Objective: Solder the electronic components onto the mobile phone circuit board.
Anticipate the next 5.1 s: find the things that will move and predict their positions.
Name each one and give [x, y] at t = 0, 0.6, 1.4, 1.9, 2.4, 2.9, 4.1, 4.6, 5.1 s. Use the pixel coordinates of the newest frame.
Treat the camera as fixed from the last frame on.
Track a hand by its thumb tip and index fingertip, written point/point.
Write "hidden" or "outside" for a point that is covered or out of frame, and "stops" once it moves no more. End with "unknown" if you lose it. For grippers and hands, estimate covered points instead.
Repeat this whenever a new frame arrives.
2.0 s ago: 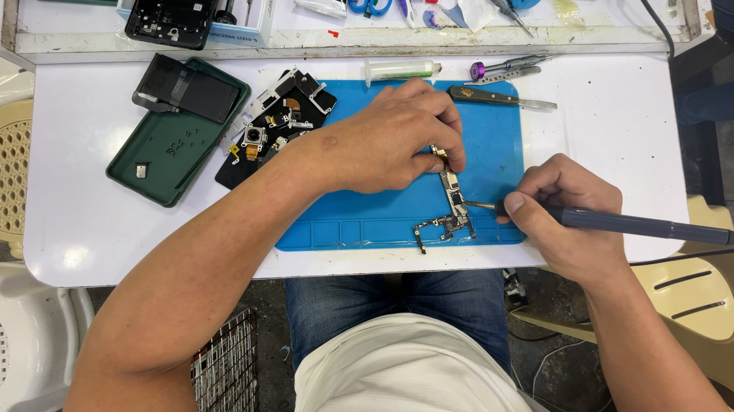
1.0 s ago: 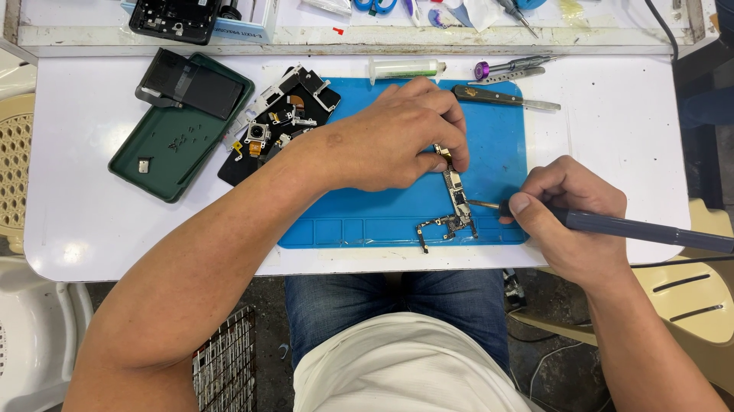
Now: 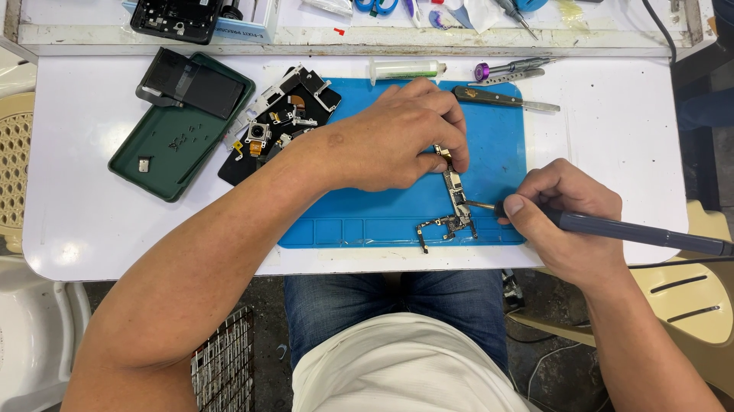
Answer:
gray soldering iron: [608, 228] [608, 229] [605, 230] [605, 229] [604, 229] [603, 228] [604, 229] [606, 229] [636, 191]
right hand: [508, 197]/[518, 206] [508, 197]/[518, 205] [504, 199]/[516, 206] [504, 198]/[515, 205] [503, 197]/[515, 204] [501, 198]/[513, 203] [502, 199]/[514, 204] [503, 201]/[516, 207] [543, 174]/[551, 179]

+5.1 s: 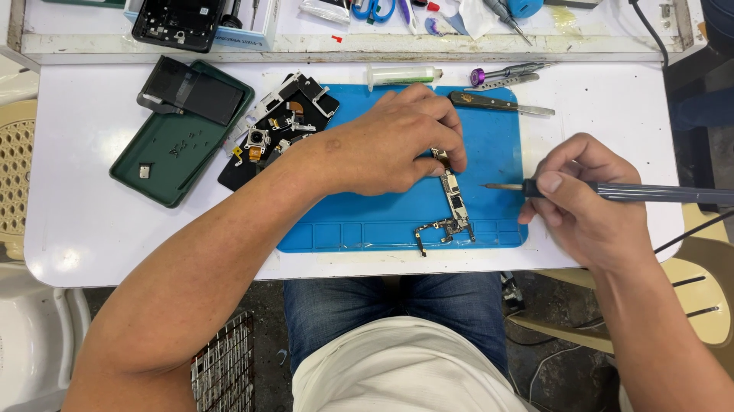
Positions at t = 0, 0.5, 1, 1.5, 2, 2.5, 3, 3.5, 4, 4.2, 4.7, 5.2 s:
gray soldering iron: [628, 192] [606, 178] [599, 189] [608, 173] [619, 164] [598, 193] [596, 191] [597, 192] [601, 191] stops
right hand: [537, 176]/[545, 181] [513, 167]/[532, 186] [509, 175]/[521, 190] [523, 164]/[538, 179] [548, 150]/[553, 167] [506, 176]/[522, 190] [505, 175]/[519, 192] [504, 175]/[518, 192] [506, 176]/[521, 196] [505, 175]/[519, 193] [506, 178]/[523, 199] [508, 179]/[523, 201]

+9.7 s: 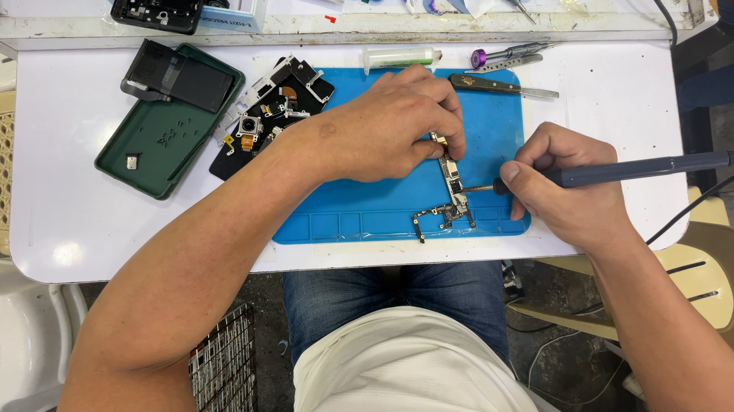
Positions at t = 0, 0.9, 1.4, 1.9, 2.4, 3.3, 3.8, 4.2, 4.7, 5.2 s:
gray soldering iron: [602, 173] [603, 171] [600, 173] [597, 174] [639, 162] [629, 174] [636, 181] [644, 183] [613, 132] [589, 117]
phone circuit board: [452, 177] [452, 177] [452, 177] [451, 177] [458, 181] [464, 166] [469, 165] [468, 159] [451, 139] [444, 137]
left hand: [439, 155]/[455, 167] [440, 156]/[456, 168] [440, 155]/[455, 167] [440, 156]/[455, 168] [447, 173]/[452, 165] [451, 176]/[450, 158] [455, 173]/[450, 164] [459, 168]/[452, 156] [439, 149]/[436, 139] [433, 143]/[425, 133]
right hand: [503, 164]/[518, 181] [502, 165]/[518, 182] [500, 161]/[514, 175] [497, 163]/[510, 176] [565, 136]/[575, 152] [589, 154]/[593, 151] [597, 161]/[598, 156] [589, 158]/[599, 155] [544, 111]/[554, 123] [508, 100]/[526, 117]

